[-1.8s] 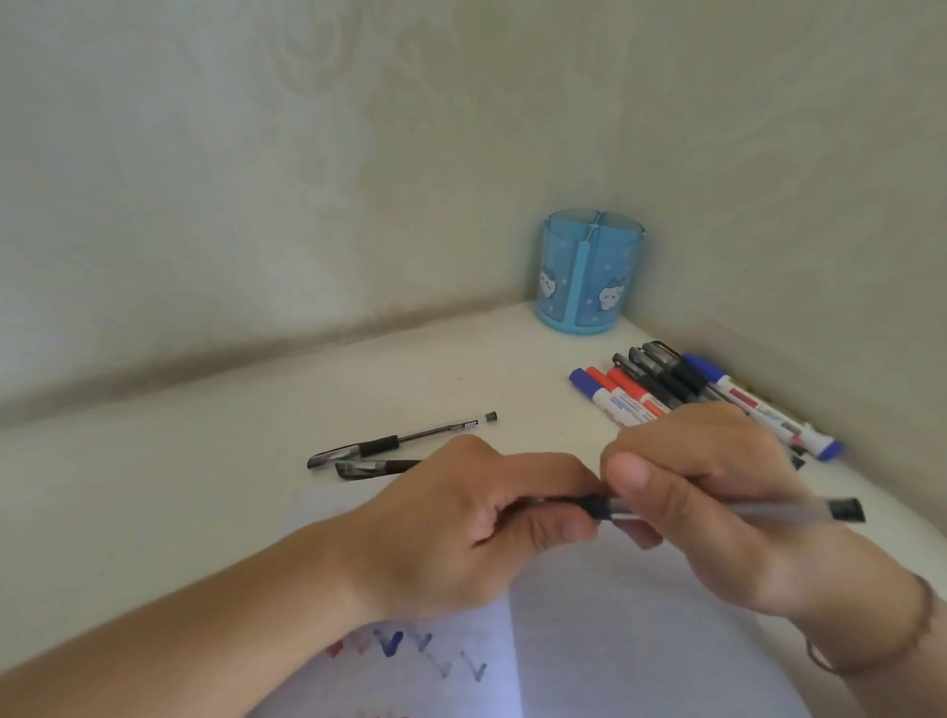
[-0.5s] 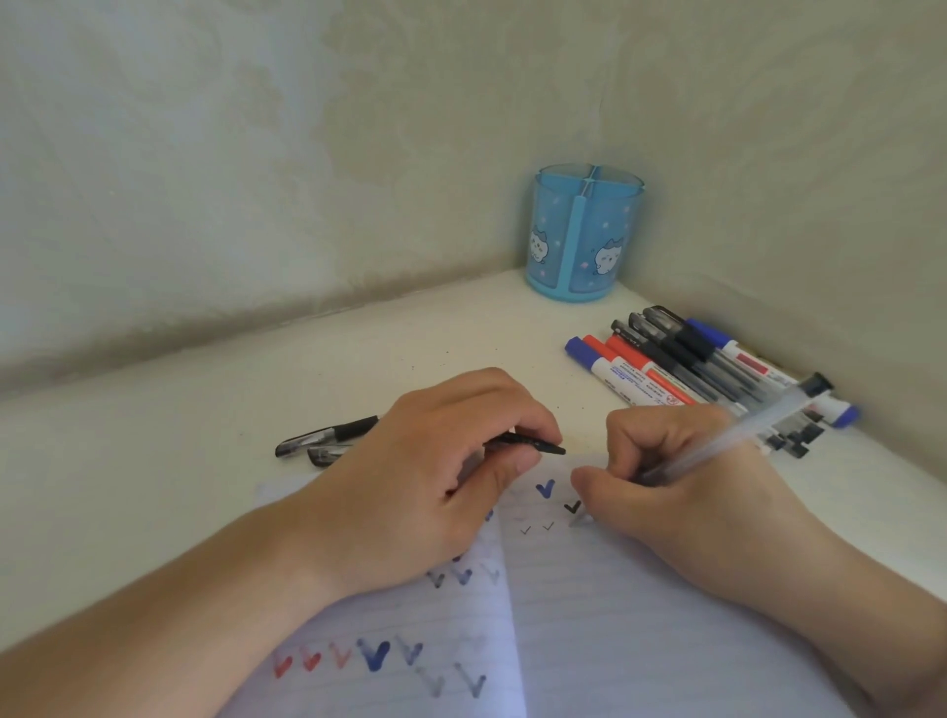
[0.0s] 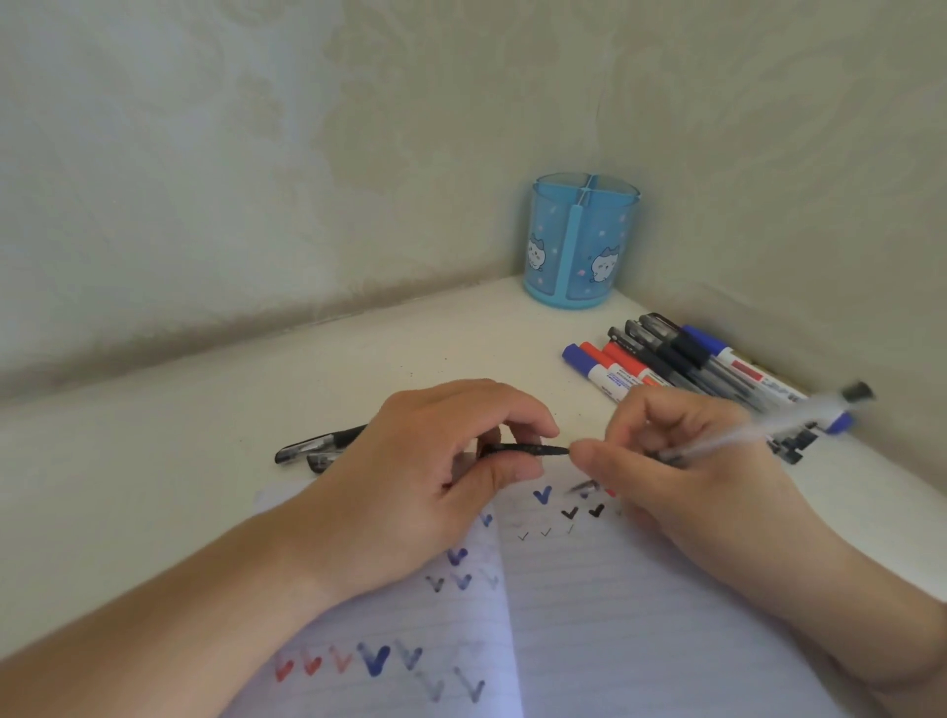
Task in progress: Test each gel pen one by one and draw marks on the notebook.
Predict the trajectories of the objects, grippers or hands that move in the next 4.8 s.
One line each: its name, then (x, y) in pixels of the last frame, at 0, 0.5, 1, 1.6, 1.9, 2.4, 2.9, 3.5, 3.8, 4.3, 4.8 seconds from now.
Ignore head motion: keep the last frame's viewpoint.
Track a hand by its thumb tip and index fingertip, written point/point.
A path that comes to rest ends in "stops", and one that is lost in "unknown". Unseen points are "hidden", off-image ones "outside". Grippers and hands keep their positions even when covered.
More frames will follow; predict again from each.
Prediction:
black gel pen with clear barrel: (718, 441) (716, 436) (663, 450) (592, 433) (622, 398) (723, 382) hidden hidden hidden hidden hidden
black gel pen with labelled clear barrel: (352, 435) (352, 435) (352, 435) (352, 435) (352, 435) (407, 418) (527, 441) (642, 498) (733, 432) (727, 449) (721, 453)
left hand: (549, 454)/(562, 427) (542, 429)/(550, 372) (545, 446)/(551, 419) (513, 405)/(512, 375) (517, 393)/(502, 346) (423, 397)/(404, 397) (541, 436)/(540, 416) (570, 474)/(575, 473) (502, 413)/(556, 400) (524, 472)/(576, 413) (522, 468)/(569, 430)
right hand: (558, 456)/(619, 481) (643, 454)/(643, 431) (596, 460)/(577, 427) (612, 440)/(622, 441) (627, 397)/(625, 406) (714, 376)/(724, 386) (599, 467)/(567, 413) (586, 505)/(583, 491) (678, 419)/(596, 401) (594, 454)/(659, 493) (601, 473)/(664, 497)

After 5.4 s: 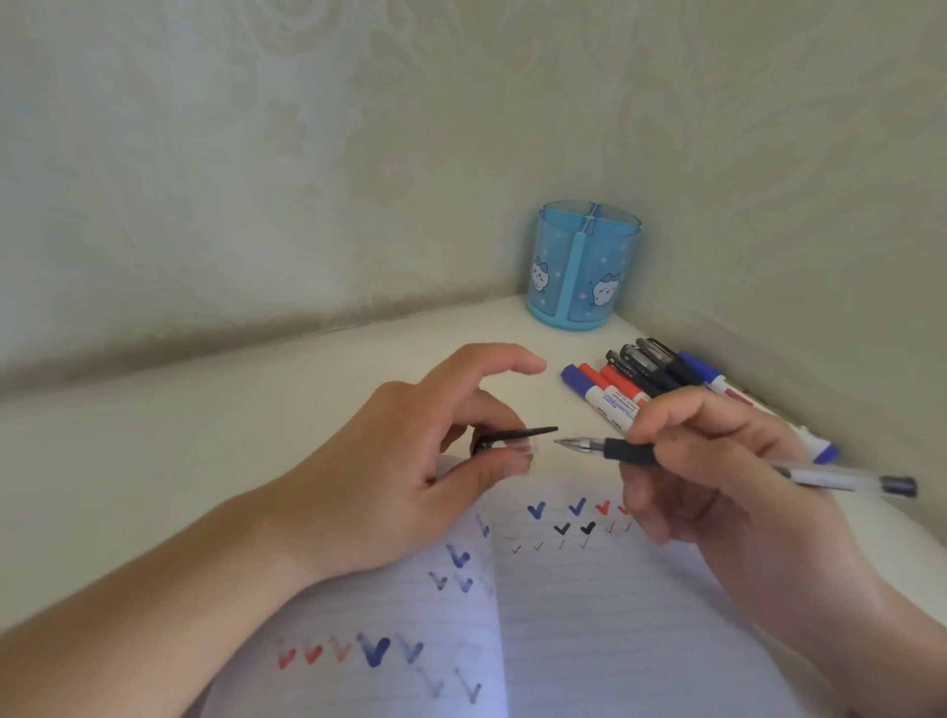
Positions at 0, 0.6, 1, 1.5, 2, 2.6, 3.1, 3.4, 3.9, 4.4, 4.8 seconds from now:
black gel pen with labelled clear barrel: (732, 465) (646, 477) (603, 416) (753, 380) hidden hidden hidden hidden hidden hidden hidden
black gel pen with clear barrel: (487, 465) (487, 465) (487, 465) (487, 465) (471, 436) (631, 472) (652, 518) (746, 452) (722, 476) (734, 464) (709, 473)
left hand: (538, 443)/(550, 357) (545, 456)/(571, 365) (506, 416)/(537, 381) (503, 446)/(497, 422) (476, 423)/(484, 433) (547, 454)/(549, 455) (563, 494)/(579, 507) (521, 455)/(554, 448) (508, 452)/(541, 459) (512, 459)/(540, 460) (549, 461)/(554, 434)
right hand: (664, 479)/(644, 454) (596, 502)/(585, 476) (673, 401)/(674, 407) (739, 371)/(750, 394) (627, 410)/(624, 382) (618, 498)/(605, 447) (585, 524)/(601, 510) (652, 461)/(616, 456) (590, 488)/(649, 523) (596, 476)/(665, 512) (665, 496)/(621, 449)

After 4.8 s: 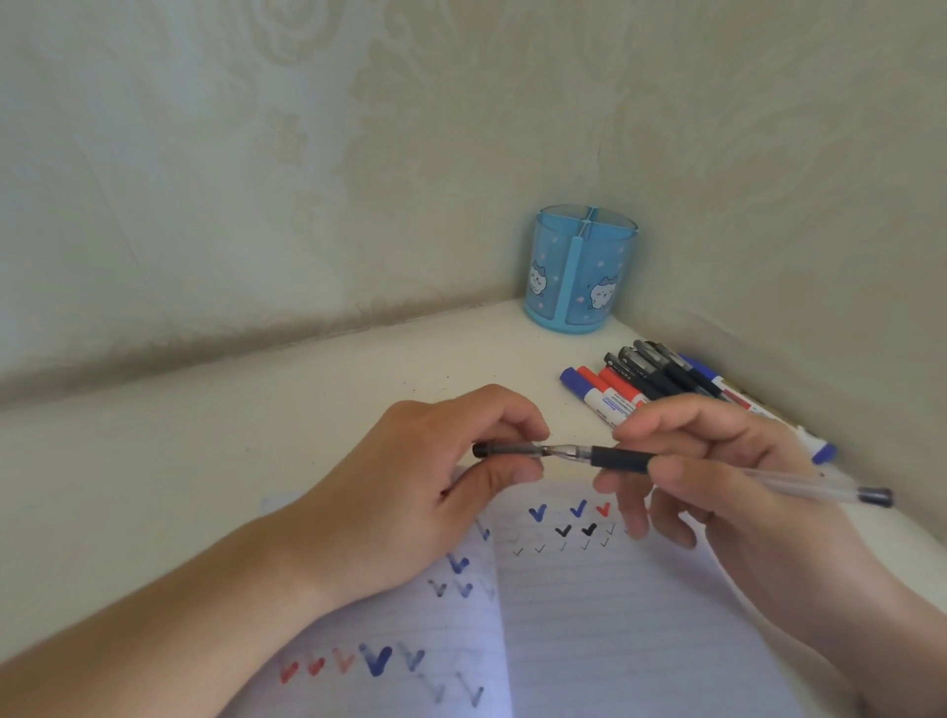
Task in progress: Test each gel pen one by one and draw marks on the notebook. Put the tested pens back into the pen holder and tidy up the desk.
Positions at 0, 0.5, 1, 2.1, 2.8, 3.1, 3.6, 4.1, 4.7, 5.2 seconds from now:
black gel pen with clear barrel: (710, 472) (660, 484) (625, 447) (736, 398) hidden hidden hidden hidden hidden hidden
blue and white notebook: (503, 614) (503, 614) (503, 614) (525, 648) (611, 641) (231, 592) (90, 517) (84, 485) stops
blue pen holder: (579, 268) (579, 268) (579, 268) (579, 268) (579, 268) (579, 268) (576, 271) (462, 364) (482, 441) (506, 452)
blue marker with flat cap: (607, 406) (607, 406) (607, 406) (607, 406) (607, 406) (607, 406) (607, 406) (608, 402) (609, 400) (682, 247)
left hand: (552, 463)/(555, 435) (554, 467)/(574, 455) (540, 444)/(560, 433) (386, 330)/(450, 335) outside/(688, 554) (289, 641)/(353, 487) (130, 509)/(183, 418) (256, 253)/(289, 247) (435, 270)/(479, 294) (459, 287)/(500, 316)
right hand: (667, 496)/(622, 450) (640, 530)/(619, 491) (682, 448)/(664, 449) (725, 369)/(713, 374) (672, 427)/(667, 422) (653, 408)/(661, 366) (570, 274)/(591, 251) (510, 379)/(539, 344) (587, 400)/(583, 361) (644, 317)/(765, 164)

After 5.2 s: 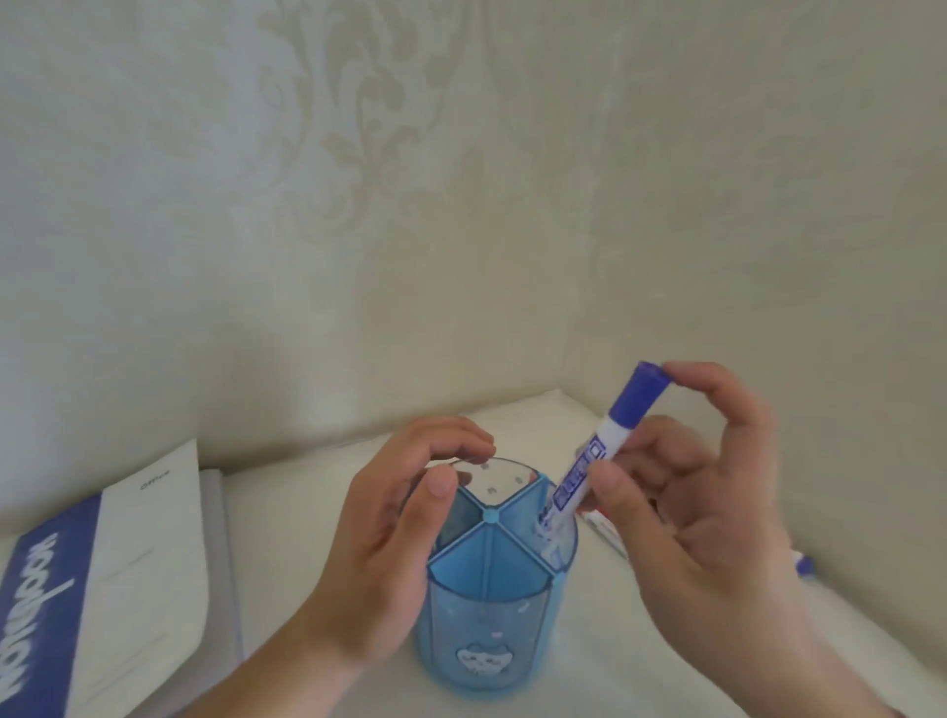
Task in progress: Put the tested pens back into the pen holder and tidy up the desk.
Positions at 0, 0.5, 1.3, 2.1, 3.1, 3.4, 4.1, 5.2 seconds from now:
blue marker with flat cap: (599, 449) (425, 532) stops
blue marker with rounded cap: (737, 518) (714, 502) (642, 445) (418, 482) stops
red-capped marker with striped label: (671, 565) (671, 565) (671, 565) (605, 617) (554, 504) stops
red-capped white marker: (655, 570) (655, 570) (655, 570) (655, 570) (655, 570) (600, 663) (566, 525) (480, 462)
marker with long red cap: hidden hidden hidden (719, 509) (719, 509) (719, 509) (719, 509) (682, 433)
left hand: (445, 453)/(485, 454) (434, 452)/(480, 452) (444, 448)/(480, 449) (427, 452)/(473, 441) (425, 448)/(463, 426) (430, 449)/(442, 396) (435, 454)/(443, 395) (425, 451)/(443, 393)
right hand: (591, 477)/(657, 384) (758, 518)/(713, 494) (655, 455)/(748, 362) (568, 560)/(568, 542) (598, 508)/(565, 483) (562, 600)/(547, 558) (562, 509)/(586, 465) (658, 463)/(784, 318)

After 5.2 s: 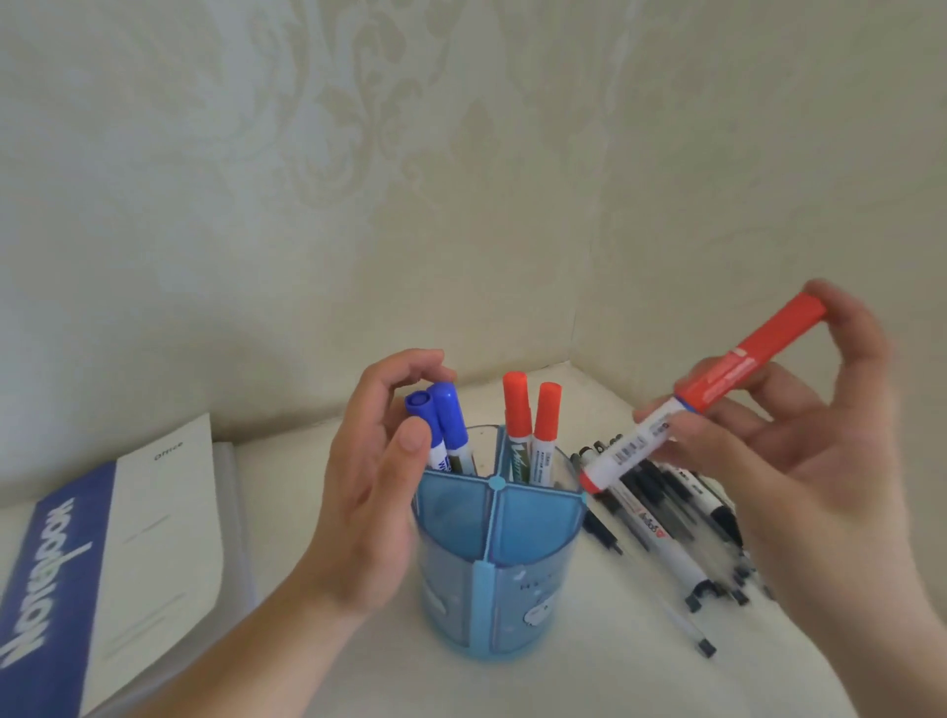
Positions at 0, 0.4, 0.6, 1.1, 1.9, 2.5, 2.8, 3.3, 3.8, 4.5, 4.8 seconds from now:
marker with long red cap: (698, 395) (550, 448) (536, 428) stops
white marker with black lettering: (648, 529) (648, 529) (648, 529) (639, 445) (556, 450) stops
white marker with black cap: (701, 496) (701, 496) (701, 496) (701, 496) (701, 496) (668, 482) (697, 389) (702, 395) (717, 384) (606, 457) (557, 443)
left hand: (428, 414)/(448, 359) (442, 422)/(458, 362) (420, 411)/(449, 362) (426, 416)/(460, 367) (401, 415)/(451, 363) (399, 420)/(451, 361) (399, 414)/(450, 358) stops
right hand: (672, 428)/(814, 272) (603, 453)/(581, 394) (638, 453)/(617, 429) (633, 456)/(659, 474) (675, 437)/(669, 413) (672, 486)/(675, 453) (688, 403)/(781, 293) (642, 453)/(813, 326) (777, 445)/(767, 388) (639, 431)/(679, 376) (701, 444)/(687, 424)

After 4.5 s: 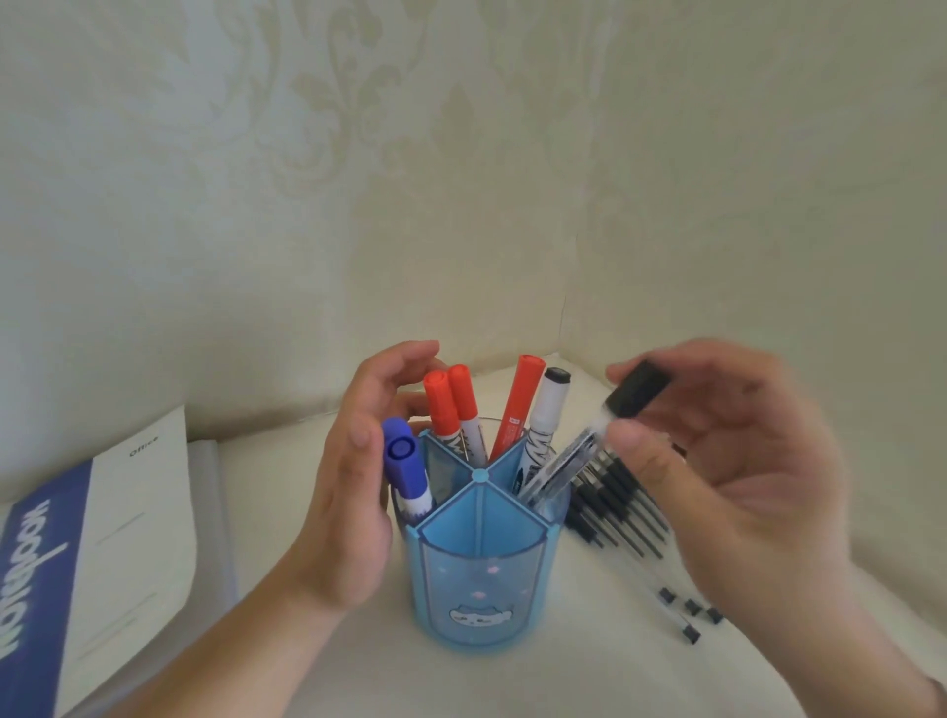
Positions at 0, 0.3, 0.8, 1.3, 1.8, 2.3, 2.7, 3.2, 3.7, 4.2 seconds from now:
white marker with black cap: (584, 444) (538, 432) stops
black gel pen with rubber grip: (699, 461) (699, 461) (694, 463) (715, 382) (547, 482) stops
black gel pen with rubber grip: hidden hidden hidden hidden (677, 516) (685, 466) (639, 407) (550, 492) stops
black gel pen with rubber grip: hidden hidden hidden hidden hidden hidden hidden (654, 511) (700, 374) (552, 490)
right hand: (620, 418)/(658, 362) (687, 431)/(672, 412) (715, 475)/(685, 442) (763, 361)/(849, 248) (668, 411)/(652, 387) (674, 431)/(675, 362) (625, 415)/(737, 290) (639, 473)/(630, 426) (692, 370)/(832, 233) (613, 460)/(564, 394)

